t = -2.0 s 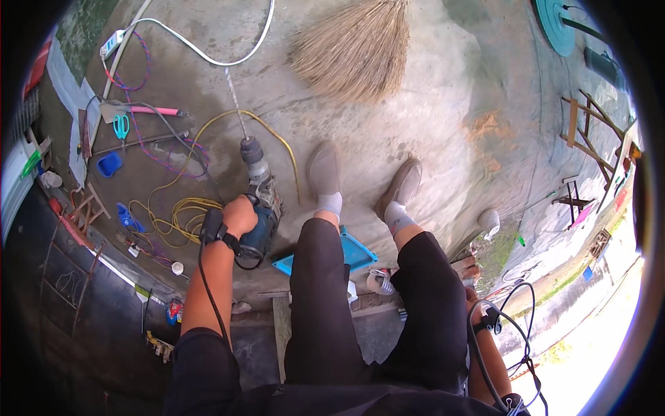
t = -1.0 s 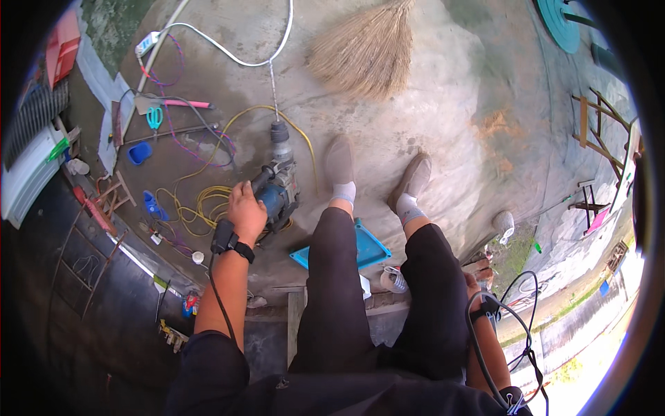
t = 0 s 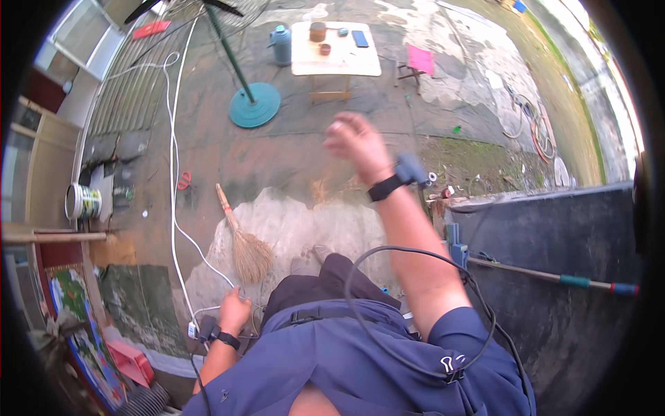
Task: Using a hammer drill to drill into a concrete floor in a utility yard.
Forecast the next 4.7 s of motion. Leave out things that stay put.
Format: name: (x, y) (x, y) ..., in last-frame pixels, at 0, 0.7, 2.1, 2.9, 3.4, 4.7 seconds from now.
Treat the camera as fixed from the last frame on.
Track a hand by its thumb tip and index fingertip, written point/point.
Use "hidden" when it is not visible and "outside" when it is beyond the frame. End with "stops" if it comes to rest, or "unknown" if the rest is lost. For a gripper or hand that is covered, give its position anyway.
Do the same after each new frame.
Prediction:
clear tea bottle with white flip lid: (318, 31) (318, 31) (310, 30) (304, 28) (295, 40) (307, 69)
left hand: (247, 300)/(237, 289) (351, 168)/(346, 162) (325, 27)/(300, 23) (319, 20)/(300, 16) (310, 34)/(295, 23) (322, 60)/(307, 50)
right hand: (336, 126)/(335, 118) (447, 107)/(441, 100) (409, 78)/(409, 81) (405, 86)/(406, 89) (402, 82)/(402, 86) (408, 85)/(408, 89)

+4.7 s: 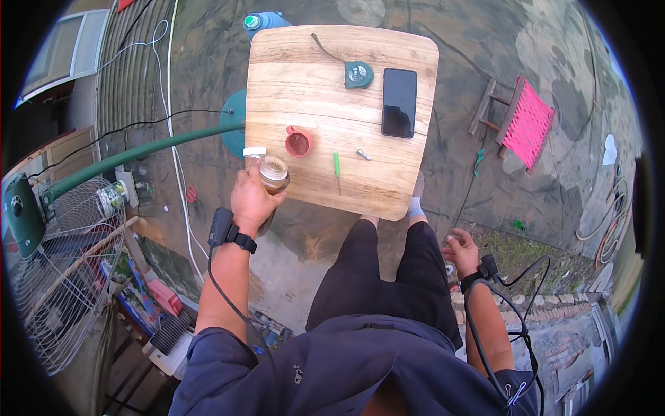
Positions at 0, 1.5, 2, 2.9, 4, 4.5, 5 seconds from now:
clear tea bottle with white flip lid: (270, 179) (236, 97) (265, 57) (268, 63) stops
small red cup with handle: (298, 144) (298, 144) (298, 144) (299, 146) (325, 212) hidden hidden
left hand: (282, 194)/(256, 161) (254, 106)/(206, 85) (288, 64)/(240, 47) (317, 158)/(285, 142) (340, 233)/(305, 172) unknown
right hand: (450, 238)/(452, 231) (448, 235)/(451, 227) (444, 238)/(448, 231) (441, 233)/(444, 225) (467, 224)/(470, 213) (497, 231)/(500, 222) (502, 246)/(508, 237)

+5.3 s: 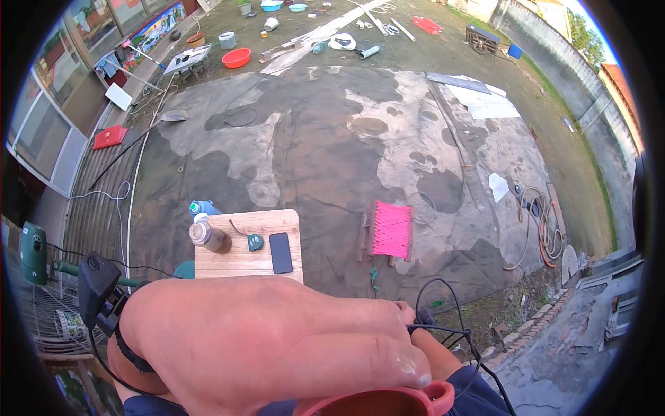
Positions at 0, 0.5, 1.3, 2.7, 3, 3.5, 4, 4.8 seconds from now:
small red cup with handle: (369, 404) (477, 404) outside hidden (206, 358) (217, 301) (235, 292) (238, 283)
left hand: outside/(441, 373) outside/(454, 390) outside unknown
right hand: (388, 309)/(394, 304) (389, 310)/(394, 305) (388, 310)/(394, 304) (381, 309)/(388, 302) (380, 313)/(385, 306) (379, 338)/(384, 332) (369, 352)/(375, 346) (339, 310)/(339, 303)

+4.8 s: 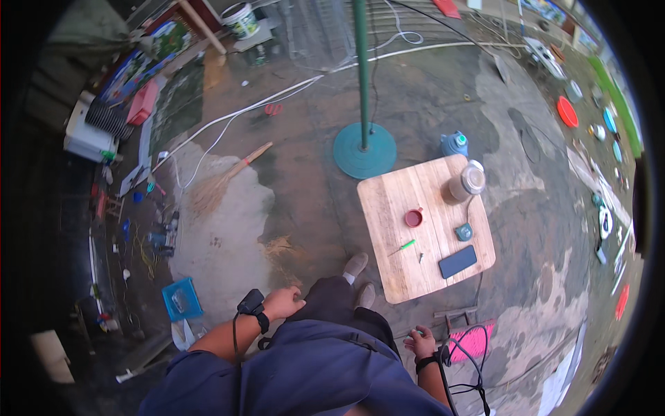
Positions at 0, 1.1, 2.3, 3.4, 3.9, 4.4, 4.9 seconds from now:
left hand: (304, 302)/(298, 293) (240, 310)/(240, 310) (204, 320)/(206, 320) (113, 319)/(119, 323) (102, 312)/(106, 315) (85, 298)/(88, 301) (83, 292)/(87, 295)
right hand: (411, 332)/(415, 327) (310, 235)/(314, 234) (201, 216)/(208, 215) (110, 246)/(115, 245) (101, 259)/(105, 259) (98, 245)/(102, 244) (85, 241)/(88, 240)

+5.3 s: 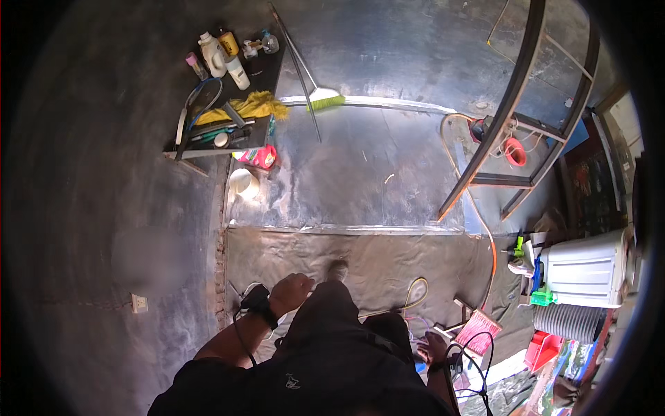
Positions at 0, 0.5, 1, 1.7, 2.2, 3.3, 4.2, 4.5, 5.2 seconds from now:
left hand: (312, 282)/(307, 285) (291, 195)/(284, 194) (262, 113)/(257, 105) (263, 107)/(261, 108) (263, 100)/(262, 100) (421, 222)/(418, 220) (520, 191)/(516, 187) (542, 197)/(538, 193) (576, 191)/(573, 187)
right hand: (430, 333)/(429, 333) (446, 259)/(445, 261) (421, 211)/(422, 215) (380, 178)/(381, 184) (379, 174)/(381, 181) (441, 238)/(436, 235) (511, 288)/(508, 288) (531, 292)/(528, 290) (579, 239)/(577, 237)

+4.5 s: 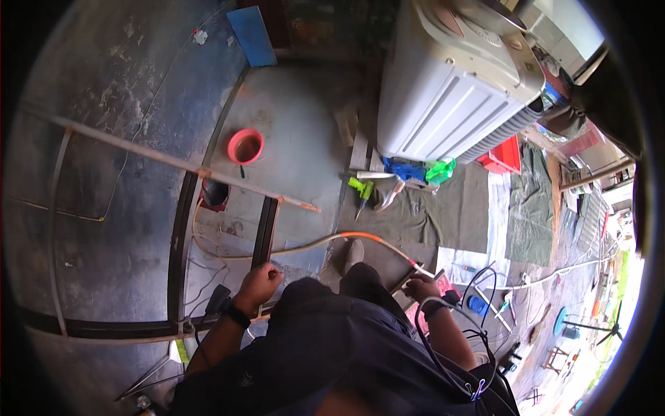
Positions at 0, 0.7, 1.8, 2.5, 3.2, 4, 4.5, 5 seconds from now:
left hand: (282, 278)/(276, 276) (301, 126)/(295, 128) (272, 23)/(270, 25) outside outside outside outside outside
right hand: (412, 281)/(409, 277) (383, 140)/(379, 139) (335, 35)/(331, 36) (342, 25)/(341, 27) (333, 23)/(332, 26) (331, 27)/(330, 29) (336, 30)/(334, 34) (334, 25)/(332, 27)

